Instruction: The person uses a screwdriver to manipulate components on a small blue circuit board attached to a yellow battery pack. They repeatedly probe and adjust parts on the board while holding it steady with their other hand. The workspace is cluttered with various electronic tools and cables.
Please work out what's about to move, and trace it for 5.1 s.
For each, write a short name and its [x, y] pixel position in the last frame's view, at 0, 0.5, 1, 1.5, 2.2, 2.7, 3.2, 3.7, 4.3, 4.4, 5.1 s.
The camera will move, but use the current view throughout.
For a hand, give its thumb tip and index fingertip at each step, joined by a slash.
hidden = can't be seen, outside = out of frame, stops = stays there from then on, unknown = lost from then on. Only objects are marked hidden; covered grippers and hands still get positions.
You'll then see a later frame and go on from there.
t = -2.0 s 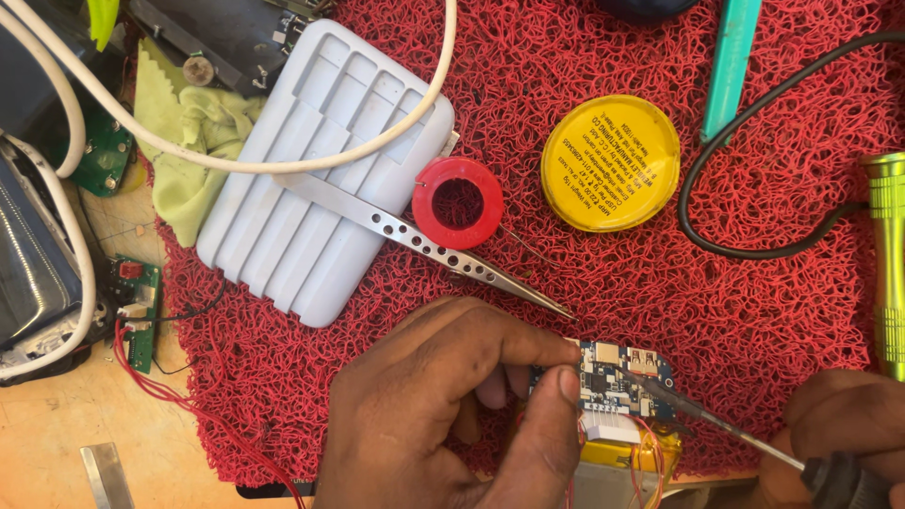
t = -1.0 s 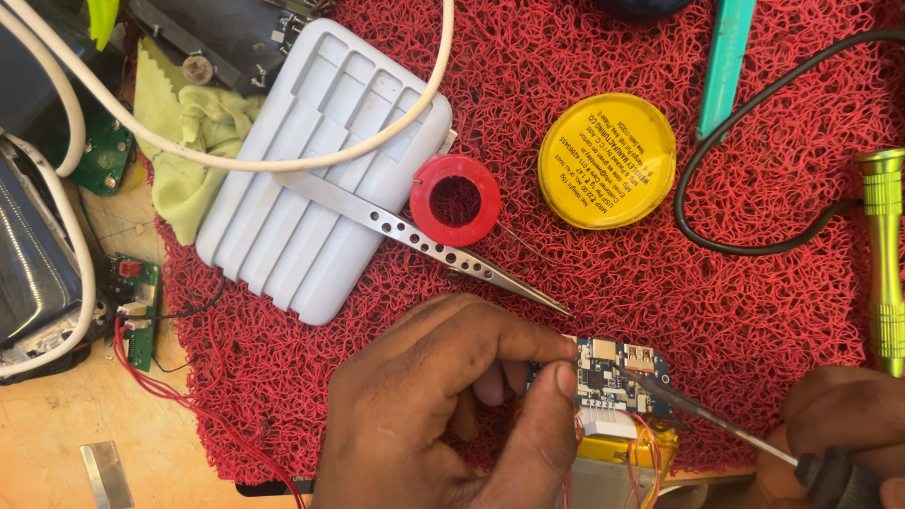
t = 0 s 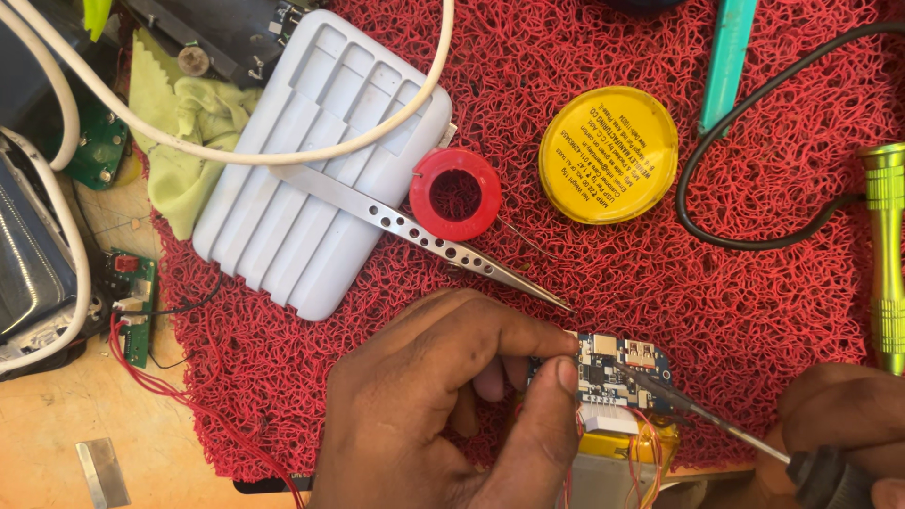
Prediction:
black-handled soldering iron: [820, 475] [818, 471] [823, 471] [818, 469] [821, 468] [824, 471] [819, 465] [817, 468] [819, 462] [816, 462] [837, 464]
right hand: [882, 484]/[807, 452] [883, 478]/[802, 450] [879, 465]/[807, 447] [884, 473]/[811, 468] [872, 481]/[805, 467] [877, 470]/[806, 461] [881, 474]/[814, 469] [821, 494]/[804, 471] [875, 483]/[812, 462] [878, 483]/[810, 458] [881, 457]/[802, 430]

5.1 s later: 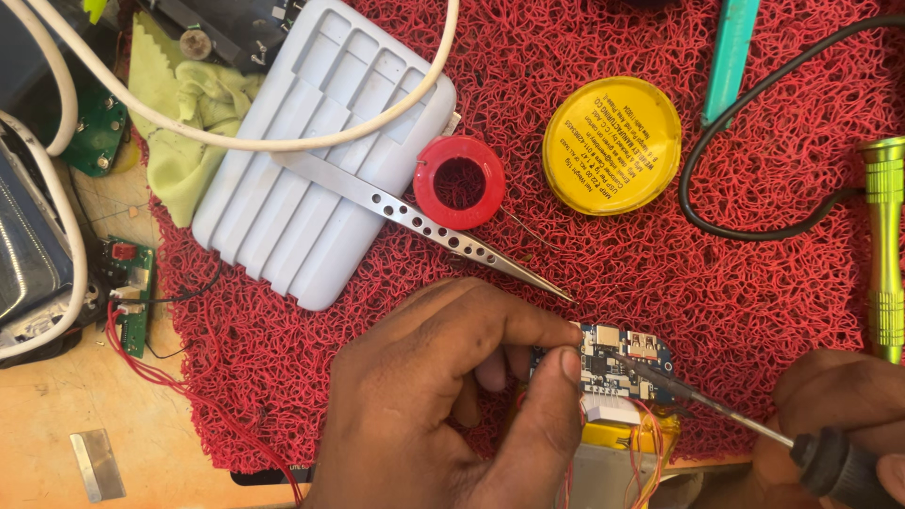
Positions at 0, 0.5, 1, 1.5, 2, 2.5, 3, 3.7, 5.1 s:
black-handled soldering iron: [824, 460] [824, 454] [852, 458] [843, 450] [844, 439] [849, 428] [852, 435] [846, 409] [854, 423]
right hand: [867, 453]/[791, 426] [885, 447]/[804, 399] [892, 450]/[824, 401] [887, 449]/[829, 405] [882, 445]/[830, 408] [875, 445]/[828, 414] [869, 443]/[829, 419] [865, 441]/[835, 426] [849, 451]/[838, 452]

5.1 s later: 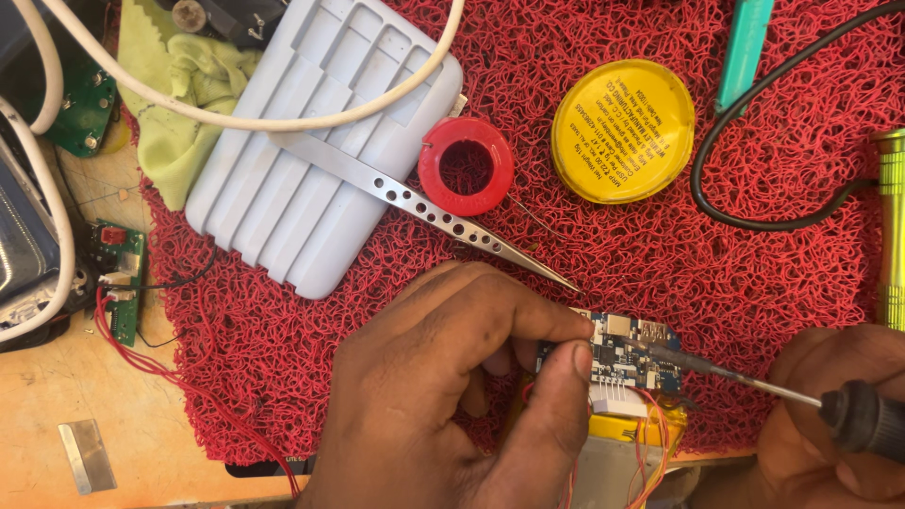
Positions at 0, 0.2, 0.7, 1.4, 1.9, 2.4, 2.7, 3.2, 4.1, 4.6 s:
black-handled soldering iron: [853, 416] [851, 417] [857, 415] [879, 400] [859, 398] [863, 401] [864, 401] [861, 400] [868, 405] [865, 407]
right hand: [847, 444]/[835, 444] [843, 443]/[837, 448] [835, 444]/[836, 458] [849, 448]/[861, 463] [841, 433]/[845, 454] [845, 426]/[848, 443] [850, 422]/[851, 434] [854, 413]/[854, 421] [863, 402]/[859, 399] [873, 399]/[870, 389]

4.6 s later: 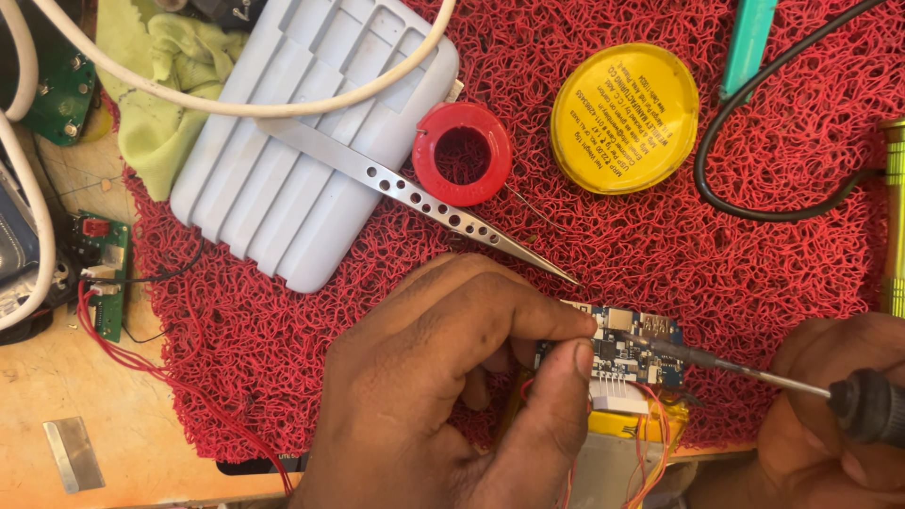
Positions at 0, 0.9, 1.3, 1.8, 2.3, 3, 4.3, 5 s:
blue circuit board with attached yellow battery pack and white cables: [629, 379] [627, 390] outside outside outside outside outside outside
black-handled soldering iron: [861, 404] [866, 410] outside outside outside outside outside outside
left hand: [575, 354]/[565, 341] [577, 355]/[569, 328] [576, 426]/[583, 354] [571, 499]/[619, 449] outside outside outside/[519, 498] outside
right hand: [869, 395]/[866, 386] [887, 387]/[880, 365] outside outside outside outside outside outside

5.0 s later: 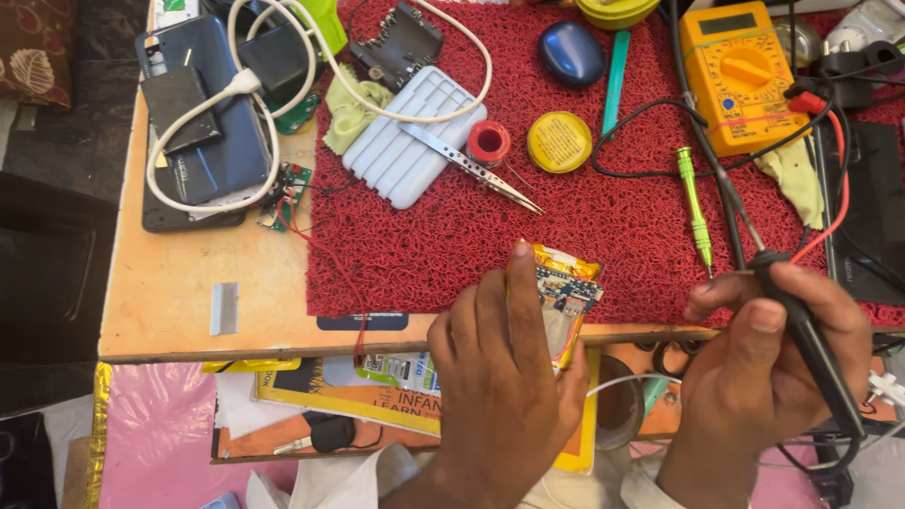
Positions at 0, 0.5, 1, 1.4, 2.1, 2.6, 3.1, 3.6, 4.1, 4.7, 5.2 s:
blue circuit board with attached yellow battery pack and white cables: [563, 304] [554, 307] [545, 305] [570, 279] [623, 209] [624, 245] [619, 182] [588, 212] [579, 197] [573, 194] [569, 200]
black-handled soldering iron: [775, 274] [826, 254] [745, 268] [811, 266] [759, 273] [847, 277] [780, 311] [750, 325] [725, 337] [719, 332] [713, 327]
left hand: [579, 350]/[514, 253] [564, 363]/[502, 229] [538, 375]/[518, 221] [549, 341]/[589, 194] [568, 263]/[637, 141] [567, 254]/[699, 213] [619, 254]/[599, 171] [594, 264]/[574, 223] [584, 242]/[565, 204] [579, 237]/[560, 205] [577, 244]/[555, 212]
right hand: [762, 307]/[779, 289] [821, 296]/[817, 268] [742, 298]/[736, 267] [832, 292]/[822, 265] [806, 297]/[764, 290] [874, 319]/[803, 307] [841, 316]/[765, 325] [826, 323]/[760, 334] [799, 339]/[747, 354] unknown

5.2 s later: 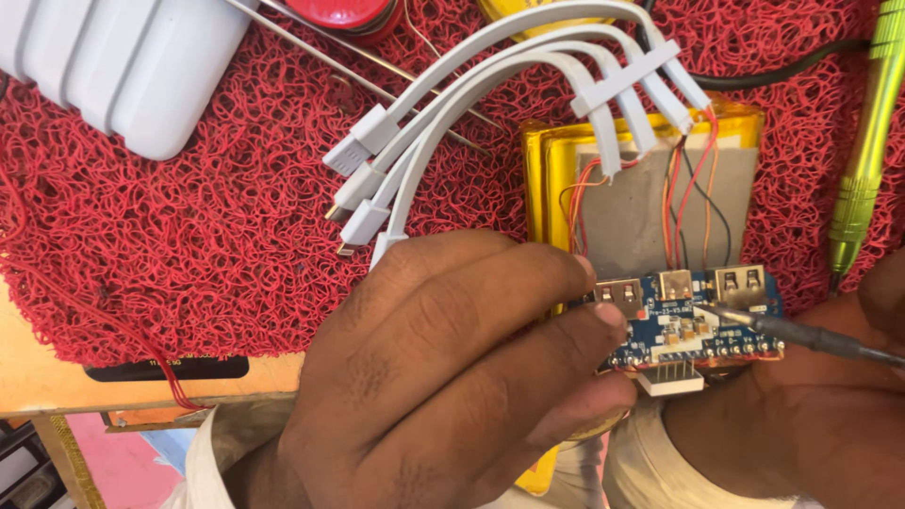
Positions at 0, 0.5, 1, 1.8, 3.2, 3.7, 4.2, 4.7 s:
blue circuit board with attached yellow battery pack and white cables: [658, 247] [667, 256] [664, 258] [668, 256] [664, 292] [661, 290] [663, 284] [641, 281]
black-handled soldering iron: [841, 345] [848, 368] [848, 375] [856, 386] [755, 399] [758, 398] [770, 400] [826, 424]
left hand: [642, 391]/[600, 311] [642, 398]/[610, 328] [640, 404]/[606, 332] [636, 413]/[609, 337] [603, 390]/[614, 379] [616, 382]/[597, 351] [617, 369]/[592, 342] [608, 393]/[580, 371]
right hand: outside/[894, 393] outside/[895, 372] outside outside outside outside outside outside

